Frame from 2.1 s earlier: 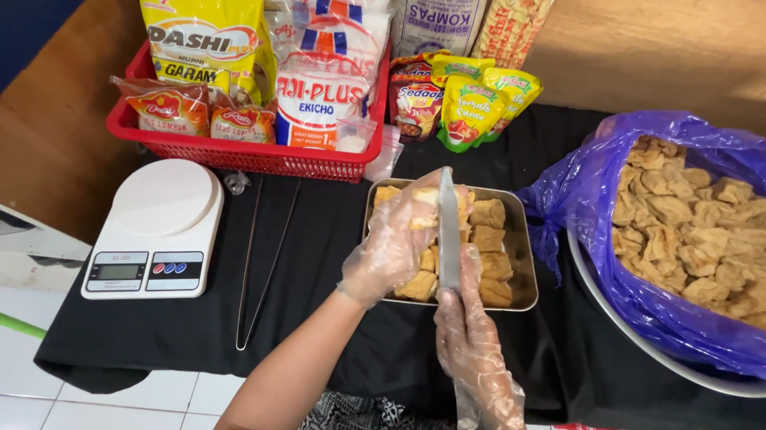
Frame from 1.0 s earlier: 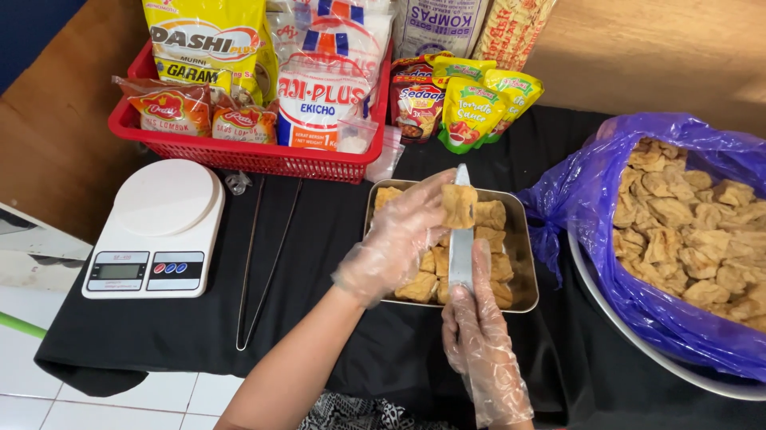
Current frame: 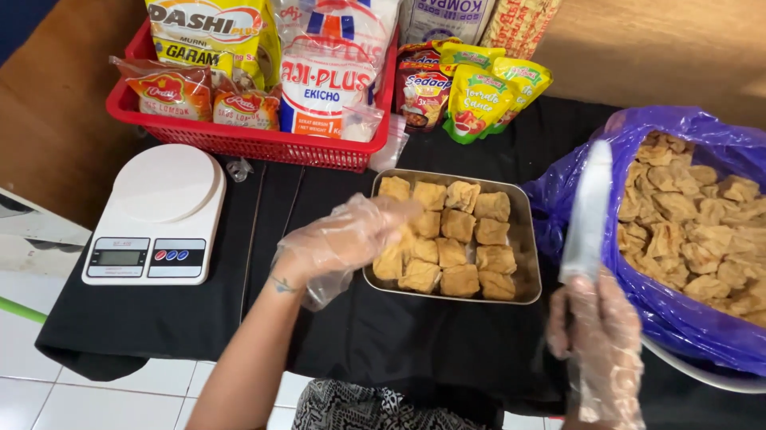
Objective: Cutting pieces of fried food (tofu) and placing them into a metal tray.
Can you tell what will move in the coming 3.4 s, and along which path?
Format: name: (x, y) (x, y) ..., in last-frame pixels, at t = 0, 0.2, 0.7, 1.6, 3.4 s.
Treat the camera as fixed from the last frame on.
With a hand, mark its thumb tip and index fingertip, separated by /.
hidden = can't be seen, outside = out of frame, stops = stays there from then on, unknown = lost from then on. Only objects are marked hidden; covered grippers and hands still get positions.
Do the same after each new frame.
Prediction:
kitchen knife with black handle: (585, 227) (668, 242) (699, 221) (750, 186) (456, 245)
fried tofu cube: (389, 258) (391, 270) (390, 277) (394, 273) hidden
left hand: (399, 231)/(419, 203) (390, 264)/(419, 248) (381, 263)/(402, 266) (438, 176)/(437, 149) (428, 181)/(434, 158)
right hand: (578, 278)/(562, 287) (645, 293)/(642, 302) (721, 327)/(759, 294) (670, 231)/(700, 241) (462, 295)/(466, 267)

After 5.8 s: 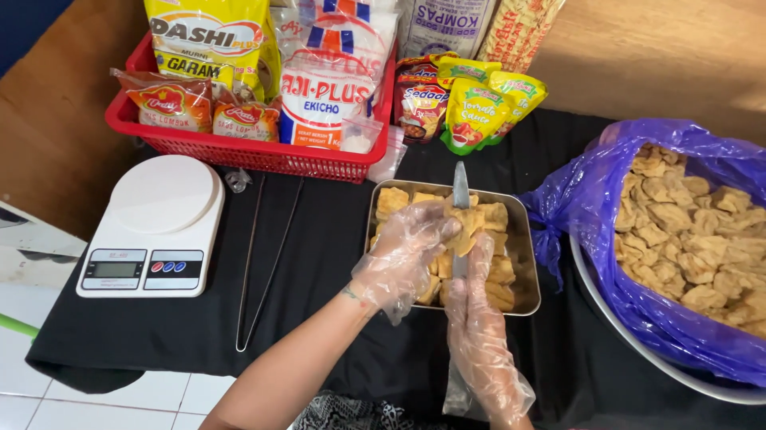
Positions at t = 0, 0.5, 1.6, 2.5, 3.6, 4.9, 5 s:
kitchen knife with black handle: (461, 241) (459, 229) (473, 233) (516, 230) (534, 235) (709, 216) (692, 217)
fried tofu cube: (463, 227) (438, 217) (438, 207) (425, 205) (391, 252) (395, 257) (395, 257)
left hand: (458, 225)/(453, 206) (444, 217)/(444, 179) (418, 194)/(445, 174) (438, 216)/(439, 191) (396, 237)/(396, 235) (393, 184)/(391, 203) (392, 181)/(394, 196)
right hand: (453, 286)/(479, 239) (457, 275)/(482, 229) (472, 275)/(488, 229) (507, 269)/(492, 234) (522, 269)/(509, 236) (724, 285)/(680, 259) (719, 282)/(680, 256)

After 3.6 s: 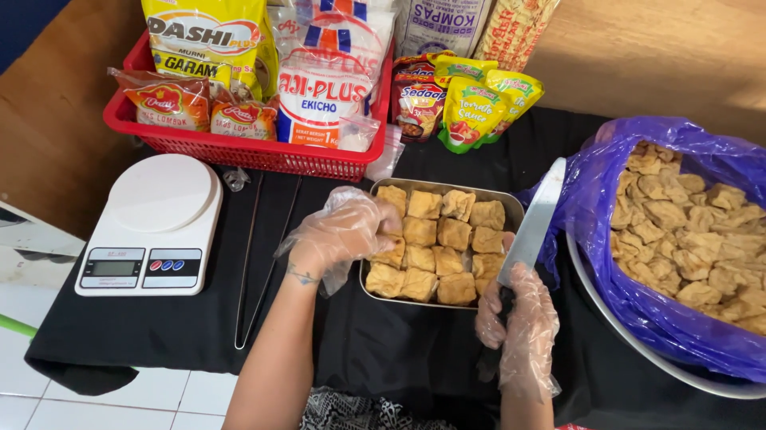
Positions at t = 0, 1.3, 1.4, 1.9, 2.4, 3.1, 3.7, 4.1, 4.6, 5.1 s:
kitchen knife with black handle: (530, 233) (706, 215) (689, 216) (709, 218) (730, 221) (575, 135) (694, 146) (718, 159) (747, 175) (686, 244)
fried tofu cube: hidden hidden hidden hidden hidden (507, 201) (446, 191) (423, 189) (431, 198) (424, 194)
fried tofu cube: hidden hidden hidden hidden hidden (534, 183) (628, 189) hidden hidden hidden
left hand: (393, 236)/(394, 233) (391, 183)/(389, 201) (390, 180)/(391, 195) (393, 185)/(385, 199) (373, 162)/(358, 188) (451, 190)/(480, 150) (453, 186)/(460, 171) (430, 196)/(426, 172) (437, 197)/(438, 176) (437, 196)/(430, 164)
right hand: (518, 267)/(505, 235) (720, 283)/(677, 258) (715, 280)/(677, 254) (689, 290)/(687, 269) (730, 274)/(714, 251) (537, 181)/(541, 188) (625, 195)/(632, 193) (682, 260)/(697, 257) (695, 209)/(695, 192) (607, 253)/(613, 245)

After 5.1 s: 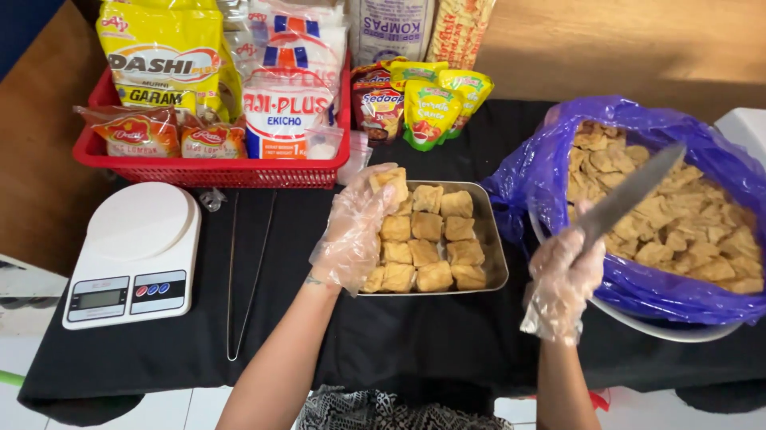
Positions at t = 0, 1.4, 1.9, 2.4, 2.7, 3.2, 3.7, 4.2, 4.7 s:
kitchen knife with black handle: (622, 201) (424, 230) (432, 195) (412, 229) (415, 227) (396, 188) (412, 219) (433, 210) (433, 211)
fried tofu cube: (389, 185) (397, 192) (417, 210) (409, 201) (415, 204) (412, 203) (395, 206) (394, 202) (402, 203)
left hand: (401, 185)/(392, 157) (398, 192)/(402, 175) (423, 211)/(431, 194) (403, 194)/(415, 177) (401, 193)/(424, 177) (425, 215)/(405, 169) (373, 198)/(410, 168) (371, 192)/(405, 158) (372, 184)/(408, 163)
right hand: (558, 218)/(564, 211) (429, 308)/(443, 272) (429, 271)/(452, 221) (411, 298)/(426, 252) (413, 297)/(431, 251) (411, 280)/(420, 234) (417, 279)/(434, 236) (440, 273)/(457, 227) (439, 274)/(456, 229)

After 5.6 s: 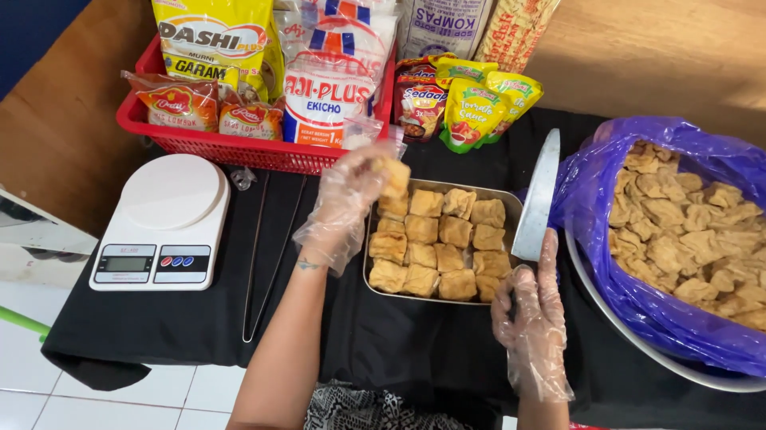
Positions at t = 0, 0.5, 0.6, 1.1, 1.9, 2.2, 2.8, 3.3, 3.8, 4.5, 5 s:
kitchen knife with black handle: (535, 209) (541, 211) (541, 211) (571, 214) (678, 240) (685, 240) (637, 168) (475, 193) (465, 214) (447, 233) (445, 238)
fried tofu cube: (390, 178) (395, 217) (395, 217) (397, 222) (397, 222) (397, 222) hidden hidden hidden hidden hidden
fried tofu cube: hidden hidden hidden hidden hidden hidden (549, 215) (441, 219) (418, 190) (405, 184) (417, 188)
left hand: (389, 177)/(392, 153) (390, 204)/(384, 201) (388, 207)/(385, 197) (378, 164)/(378, 173) (381, 171)/(368, 211) (383, 173)/(369, 212) (452, 215)/(467, 207) (456, 207)/(447, 176) (417, 184)/(410, 151) (407, 178)/(408, 145) (423, 188)/(428, 168)
right hand: (521, 272)/(552, 234) (528, 272)/(558, 235) (528, 272)/(557, 234) (551, 272)/(526, 265) (663, 302)/(663, 277) (661, 248)/(686, 277) (556, 224)/(568, 215) (452, 238)/(466, 212) (471, 288)/(487, 240) (456, 305)/(470, 258) (449, 305)/(468, 259)

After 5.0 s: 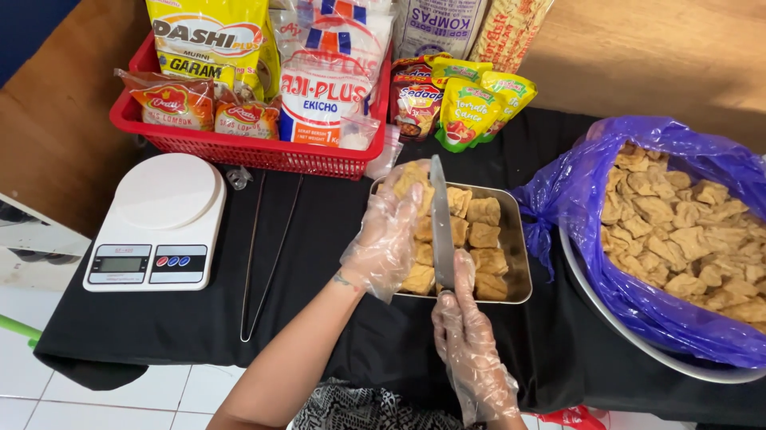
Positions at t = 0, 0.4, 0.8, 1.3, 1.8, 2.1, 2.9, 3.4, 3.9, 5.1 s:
kitchen knife with black handle: (442, 234) (468, 200) (459, 190) (456, 216) (449, 223) (450, 198) (434, 212) (436, 211) (447, 212) (499, 177)
fried tofu cube: (414, 185) (443, 219) (440, 219) (430, 197) (438, 204) (444, 218) (437, 203) (429, 199) (425, 201) (440, 204)
left hand: (421, 184)/(424, 165) (450, 227)/(448, 193) (450, 220)/(450, 192) (434, 193)/(434, 172) (437, 199)/(437, 182) (451, 214)/(455, 190) (419, 187)/(419, 189) (424, 200)/(436, 170) (411, 192)/(446, 172) (417, 190)/(432, 166)
right hand: (447, 301)/(465, 255) (467, 270)/(487, 225) (459, 257)/(481, 215) (457, 278)/(476, 234) (450, 288)/(469, 244) (456, 266)/(470, 217) (435, 277)/(451, 232) (441, 276)/(457, 235) (454, 269)/(470, 227) (463, 227)/(474, 205)

